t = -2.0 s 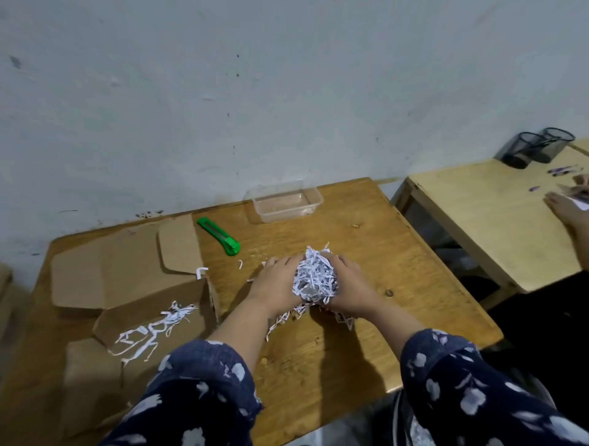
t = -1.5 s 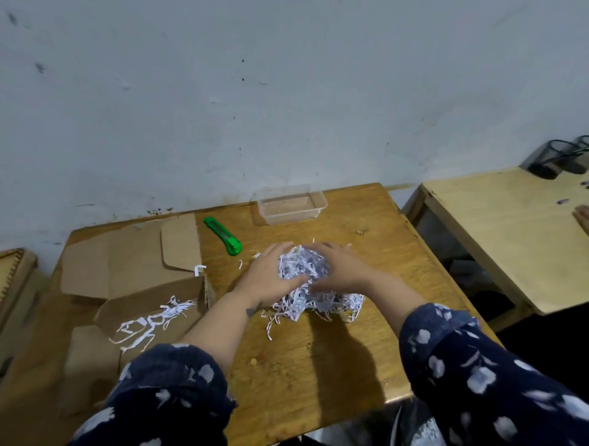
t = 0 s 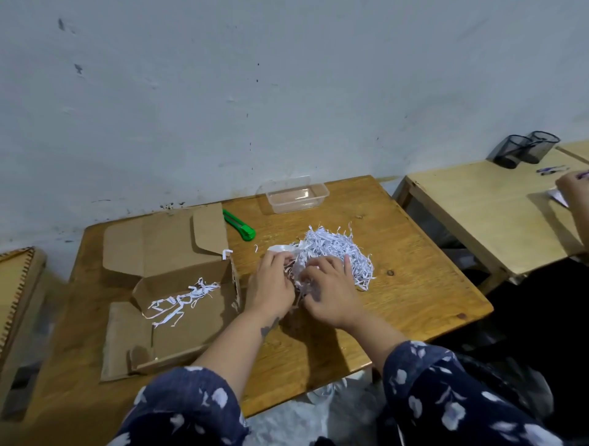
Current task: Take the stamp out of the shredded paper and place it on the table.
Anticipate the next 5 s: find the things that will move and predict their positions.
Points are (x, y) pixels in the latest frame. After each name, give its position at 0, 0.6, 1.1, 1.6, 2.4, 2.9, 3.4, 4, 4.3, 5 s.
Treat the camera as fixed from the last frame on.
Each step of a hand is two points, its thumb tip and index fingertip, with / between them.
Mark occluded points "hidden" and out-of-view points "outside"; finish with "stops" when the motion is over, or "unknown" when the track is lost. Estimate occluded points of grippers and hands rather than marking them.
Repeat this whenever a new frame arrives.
white shredded paper pile: (327, 257) (324, 262) (322, 266) (323, 272) (313, 280) (311, 281) (325, 277) (316, 282) stops
mint green stamp: hidden hidden hidden (320, 249) (313, 248) (326, 251) (340, 216) (306, 224) (311, 226) (309, 232)
left hand: (284, 276)/(295, 252) (313, 253)/(318, 250) (302, 262)/(301, 261) (322, 254)/(319, 238) (313, 272)/(297, 238) (315, 277)/(295, 245) (318, 222)/(316, 221) (306, 217)/(301, 219) (310, 216)/(305, 216) (305, 223)/(301, 223)
right hand: (305, 293)/(300, 280) (345, 279)/(336, 280) (357, 261)/(353, 257) (351, 272)/(345, 265) (319, 244)/(313, 241) (335, 257)/(325, 236) (346, 231)/(346, 219) (338, 246)/(336, 242) (320, 243)/(318, 233) (324, 243)/(323, 246)

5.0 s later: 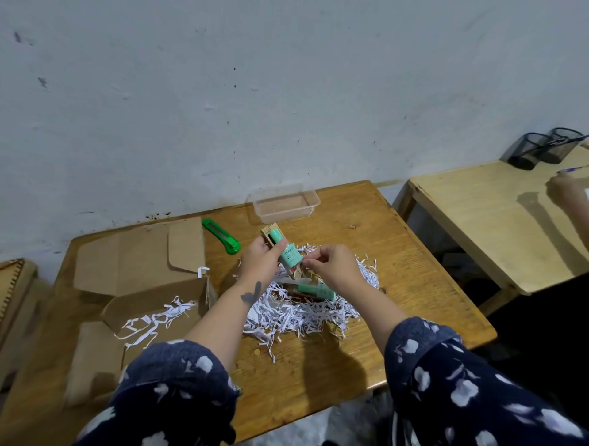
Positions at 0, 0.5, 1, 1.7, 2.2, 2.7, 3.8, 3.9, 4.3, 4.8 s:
white shredded paper pile: (302, 303) (302, 303) (302, 303) (302, 303) (302, 303) (297, 290) (291, 294) stops
mint green stamp: (285, 250) (285, 249) (278, 244) (373, 237) (383, 240) stops
mint green stamp: (316, 292) (316, 292) (316, 292) (316, 292) (316, 292) (308, 288) (325, 246) (323, 245) (374, 247) (371, 249)
left hand: (283, 240)/(281, 238) (281, 239)/(279, 239) (276, 235)/(273, 236) (342, 257)/(337, 241) (335, 268)/(335, 252) (310, 293)/(298, 260) (332, 284)/(318, 258) (330, 274)/(325, 265) (334, 266)/(341, 264) (363, 278)/(353, 260)
right hand: (304, 261)/(303, 264) (300, 262)/(301, 263) (321, 261)/(315, 249) (372, 244)/(379, 243) (381, 247)/(396, 240) (319, 278)/(310, 278) (318, 253)/(328, 250) (316, 252)/(325, 249) (368, 248)/(379, 246) (369, 253)/(380, 246)

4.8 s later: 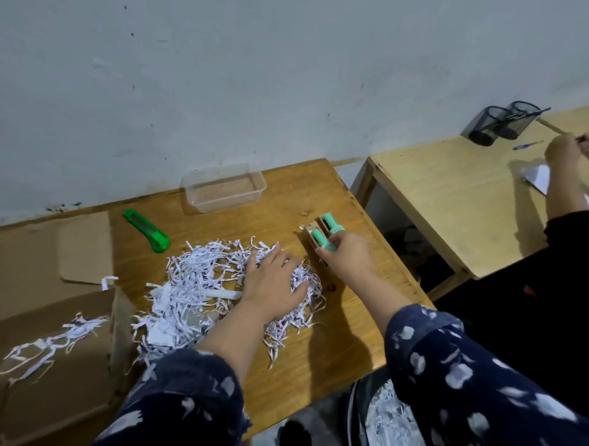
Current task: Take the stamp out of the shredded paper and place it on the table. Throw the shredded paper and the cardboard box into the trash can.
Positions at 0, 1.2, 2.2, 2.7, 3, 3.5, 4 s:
white shredded paper pile: (225, 296) (240, 318) (228, 320) (235, 329) (236, 321) (230, 294) (261, 264)
mint green stamp: (320, 241) (306, 238) stops
left hand: (310, 276)/(301, 254) (233, 292)/(234, 273) (196, 280)/(187, 270) (236, 408)/(200, 299) (243, 376)/(205, 288) (233, 314)/(213, 265) (256, 286)/(242, 241)
right hand: (317, 246)/(331, 237) (260, 295)/(266, 275) (218, 273)/(216, 257) (249, 383)/(232, 286) (244, 367)/(228, 279) (234, 305)/(228, 263) (263, 278)/(261, 243)

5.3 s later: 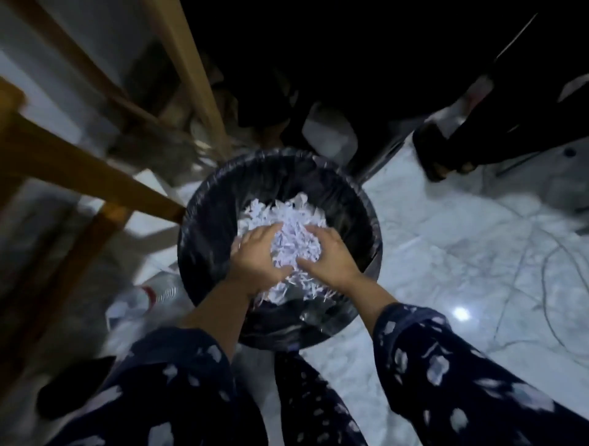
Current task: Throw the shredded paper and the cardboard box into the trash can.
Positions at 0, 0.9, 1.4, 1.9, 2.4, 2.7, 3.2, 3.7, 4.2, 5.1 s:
white shredded paper pile: (294, 248) (277, 254) stops
left hand: (296, 263)/(280, 220) (208, 252)/(213, 213) unknown
right hand: (298, 259)/(306, 226) (243, 245)/(241, 217) unknown

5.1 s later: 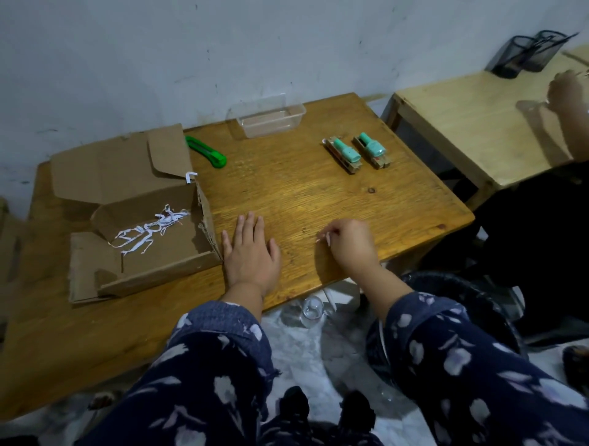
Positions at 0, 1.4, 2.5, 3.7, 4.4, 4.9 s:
open brown cardboard box: (140, 216) hidden (146, 214) (185, 205) (498, 233) (512, 339)
left hand: (271, 236)/(258, 214) (417, 215)/(412, 199) (101, 208)/(98, 187) (133, 194)/(122, 166) (459, 208)/(454, 176) (487, 310)/(488, 288)
right hand: (334, 230)/(323, 233) (501, 290)/(495, 283) (206, 177)/(205, 179) (222, 174)/(218, 148) (562, 229)/(565, 199) (557, 364)/(562, 340)

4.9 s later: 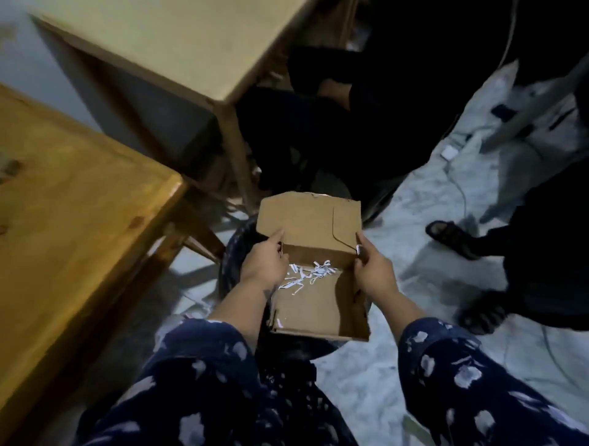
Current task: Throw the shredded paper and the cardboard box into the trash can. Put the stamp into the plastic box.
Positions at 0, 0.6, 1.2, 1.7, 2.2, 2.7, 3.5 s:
open brown cardboard box: (316, 267) (298, 288) (282, 294) (282, 294) hidden hidden hidden
left hand: (285, 251)/(280, 224) (278, 285)/(276, 280) (199, 210)/(212, 202) outside outside outside outside
right hand: (360, 260)/(358, 232) (314, 280)/(318, 278) (262, 208)/(264, 199) outside outside outside outside

